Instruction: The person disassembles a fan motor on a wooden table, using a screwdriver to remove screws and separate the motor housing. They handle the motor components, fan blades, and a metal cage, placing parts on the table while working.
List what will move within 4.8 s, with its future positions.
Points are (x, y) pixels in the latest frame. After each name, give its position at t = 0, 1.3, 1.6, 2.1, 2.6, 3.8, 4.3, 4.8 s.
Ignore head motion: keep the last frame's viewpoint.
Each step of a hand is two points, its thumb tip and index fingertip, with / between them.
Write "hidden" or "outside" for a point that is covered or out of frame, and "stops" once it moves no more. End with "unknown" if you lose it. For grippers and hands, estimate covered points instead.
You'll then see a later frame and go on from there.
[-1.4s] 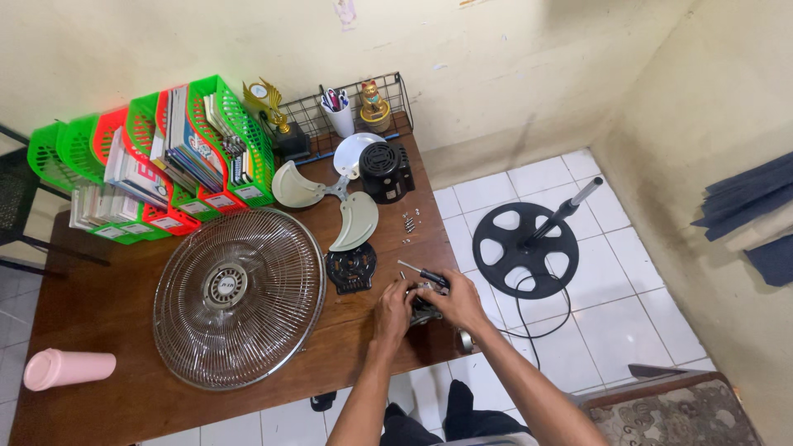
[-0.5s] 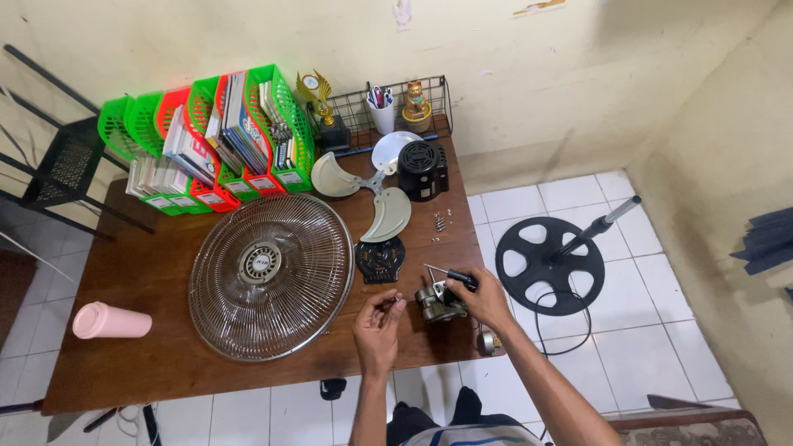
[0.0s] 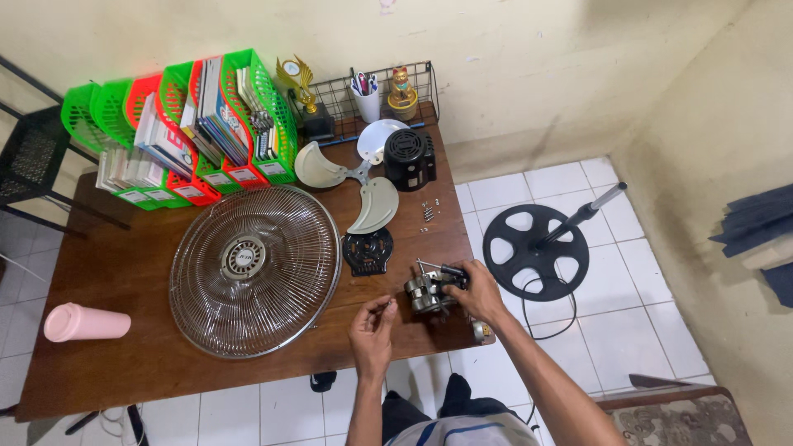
black-handled screwdriver: (444, 269) (393, 312) (366, 321) (372, 309) (390, 294) (380, 295) (393, 295) (383, 303)
small oscillation gearbox: (419, 301) (381, 322) (353, 335) (336, 333) (358, 309) (362, 294) stops
small silver screw: (390, 301) (358, 320) (332, 335) hidden hidden hidden (314, 298) (358, 326)
left hand: (393, 307)/(390, 299) (360, 334)/(363, 317) (334, 345)/(345, 337) (312, 339)/(323, 336) (333, 303)/(341, 300) (331, 288)/(328, 287) (314, 308)/(316, 294) (361, 332)/(352, 311)
right hand: (445, 290)/(453, 270) (387, 328)/(395, 317) (362, 333)/(371, 328) (344, 335)/(347, 317) (368, 304)/(379, 307) (362, 305)/(374, 305) (385, 309)/(377, 312) (365, 329)/(367, 327)

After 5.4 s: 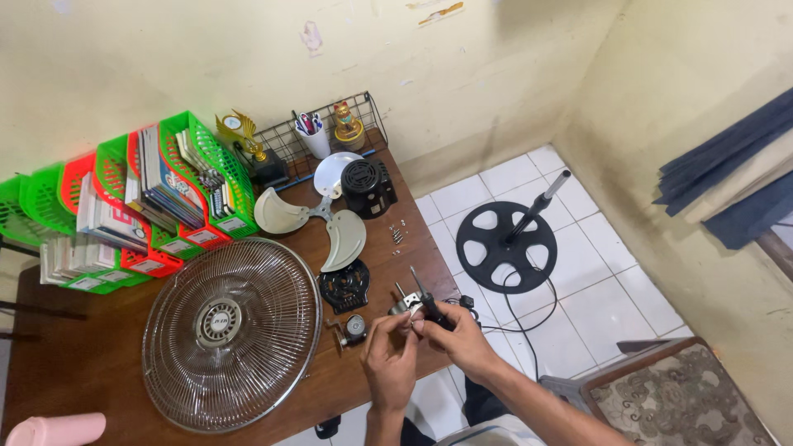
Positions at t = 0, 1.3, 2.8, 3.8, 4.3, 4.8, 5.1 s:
black-handled screwdriver: (425, 299) (398, 250) (405, 267) (406, 264) (412, 260) stops
fan motor body with shaft: (410, 306) (419, 302) (419, 308) (420, 310) (425, 320) (417, 321) (420, 329)
left hand: (417, 329)/(407, 314) (429, 290)/(393, 278) (426, 295)/(400, 284) (427, 297)/(400, 287) (396, 300)/(381, 306) (387, 313)/(409, 325) (396, 318)/(406, 325)
right hand: (418, 325)/(413, 323) (407, 251)/(405, 246) (416, 278)/(415, 258) (422, 263)/(413, 248) (427, 286)/(433, 284) (424, 288)/(438, 306) (423, 301)/(443, 320)

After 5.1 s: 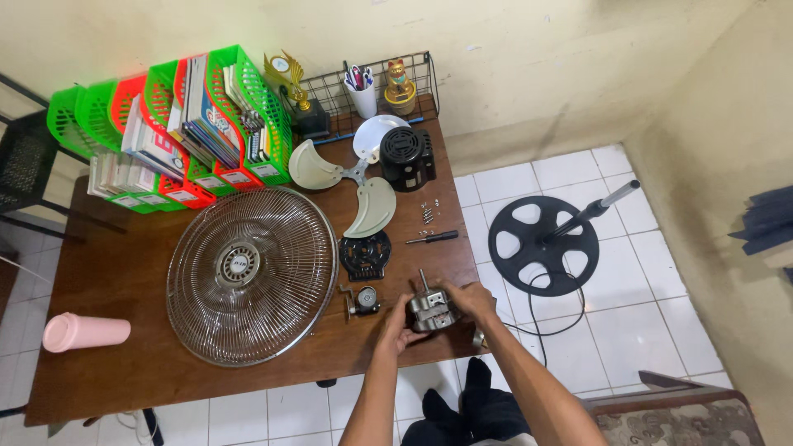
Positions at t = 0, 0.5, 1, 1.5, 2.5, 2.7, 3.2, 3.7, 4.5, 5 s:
fan motor body with shaft: (431, 308) (425, 318) (419, 316) (426, 315) (437, 316) (440, 320) (427, 320) (417, 318) stops
silver motor housing cover: (435, 320) (425, 305) (418, 308) (425, 310) (434, 313) (437, 316) (425, 315) (417, 314) stops
round metal timer switch with wires: (480, 337) (480, 337) (480, 336) (480, 336) (490, 316) stops
left hand: (409, 293)/(418, 300) (409, 312)/(405, 289) (403, 303)/(397, 288) (428, 320)/(408, 287) (448, 331)/(412, 291) (443, 339)/(402, 305) (408, 325)/(405, 315) (403, 318)/(401, 307) (403, 319)/(401, 303) (394, 311)/(397, 316)
right hand: (439, 282)/(456, 305) (439, 312)/(447, 307) (427, 320)/(442, 300) (468, 354)/(479, 298) (482, 334)/(485, 297) (478, 334)/(480, 292) (437, 353)/(430, 283) (418, 349)/(417, 281) (422, 339)/(415, 284) (423, 343)/(415, 282)

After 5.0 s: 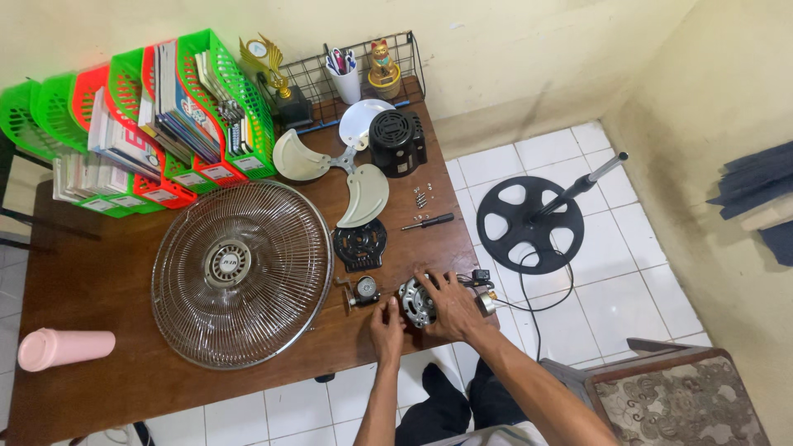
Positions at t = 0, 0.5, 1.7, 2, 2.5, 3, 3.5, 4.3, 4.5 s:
fan motor body with shaft: (419, 306) (428, 305) (435, 305) (434, 307) (432, 306) (431, 305) (436, 303) (425, 308) (421, 306)
silver motor housing cover: (418, 302) (428, 298) (434, 299) (434, 299) (432, 298) (430, 298) (435, 292) (425, 301) (421, 299)
left hand: (396, 301)/(398, 307) (424, 298)/(418, 300) (431, 300)/(412, 303) (436, 298)/(428, 299) (432, 296)/(414, 300) (432, 296)/(410, 301) (437, 292)/(410, 296) (428, 325)/(408, 290) (427, 322)/(411, 294)
right hand: (430, 331)/(418, 270) (438, 294)/(450, 278) (437, 302)/(456, 279) (435, 303)/(453, 280) (433, 301)/(454, 278) (432, 300)/(454, 277) (440, 294)/(457, 278) (434, 330)/(422, 275) (426, 327)/(424, 271)

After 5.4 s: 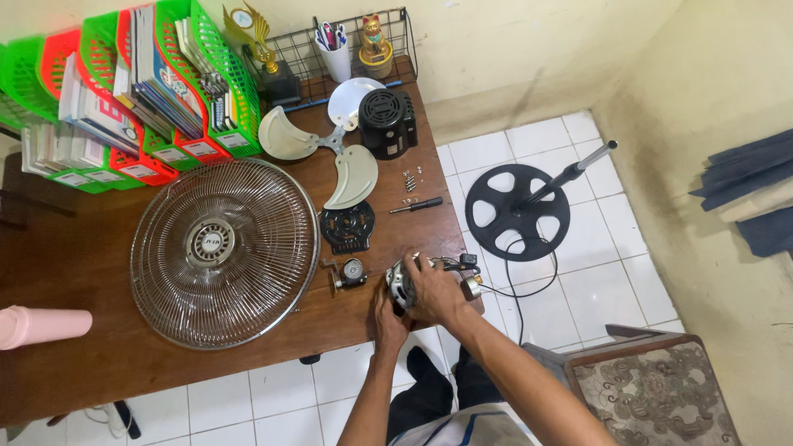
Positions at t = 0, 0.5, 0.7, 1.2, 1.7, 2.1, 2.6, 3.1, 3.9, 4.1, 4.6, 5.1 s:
fan motor body with shaft: (403, 291) (406, 288) (404, 291) (404, 284) (406, 283) (405, 287) (404, 292) (404, 294) (400, 292) (405, 287) (421, 281) (427, 282)
silver motor housing cover: (403, 284) (407, 279) (404, 285) (405, 276) (408, 276) (406, 281) (405, 286) (407, 288) (406, 281) (417, 259) (470, 273) (485, 276)
right hand: (414, 313)/(412, 253) (403, 305)/(426, 262) (419, 313)/(404, 253) (399, 301)/(423, 252) (403, 300)/(429, 248) (416, 311)/(411, 251) (425, 315)/(405, 253) (430, 317)/(404, 257) (411, 313)/(418, 246) (423, 292)/(438, 221) (459, 306)/(487, 241) (509, 279)/(470, 267)

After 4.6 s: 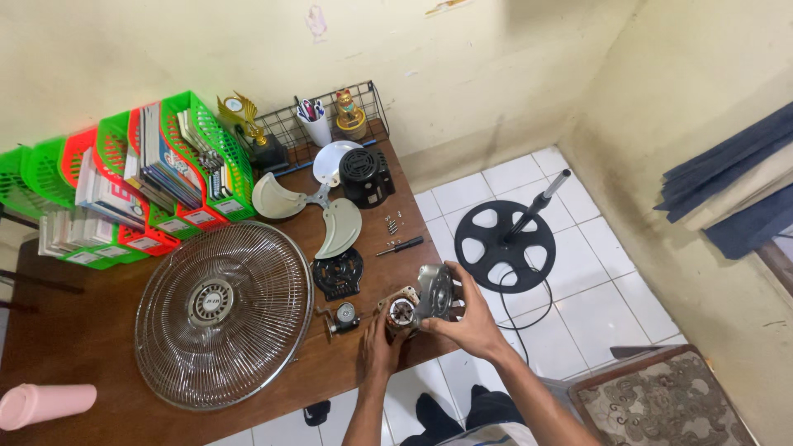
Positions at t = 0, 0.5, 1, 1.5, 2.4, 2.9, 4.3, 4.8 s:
fan motor body with shaft: (400, 311) (405, 312) (424, 326) stops
silver motor housing cover: (435, 295) (451, 297) (457, 302) (451, 334) (404, 355) (408, 352) (382, 334) (394, 323)
left hand: (408, 331)/(385, 301) (408, 334)/(385, 308) (414, 305)/(401, 283) (426, 353)/(412, 320) (394, 379)/(365, 343) (412, 381)/(380, 343) (362, 357)/(348, 332) (391, 350)/(374, 320)
right hand: (426, 325)/(449, 265) (471, 297)/(439, 291) (493, 288)/(451, 283) (492, 305)/(446, 313) (429, 353)/(426, 320) (423, 340)/(427, 318) (391, 390)/(390, 354) (405, 365)/(408, 352)

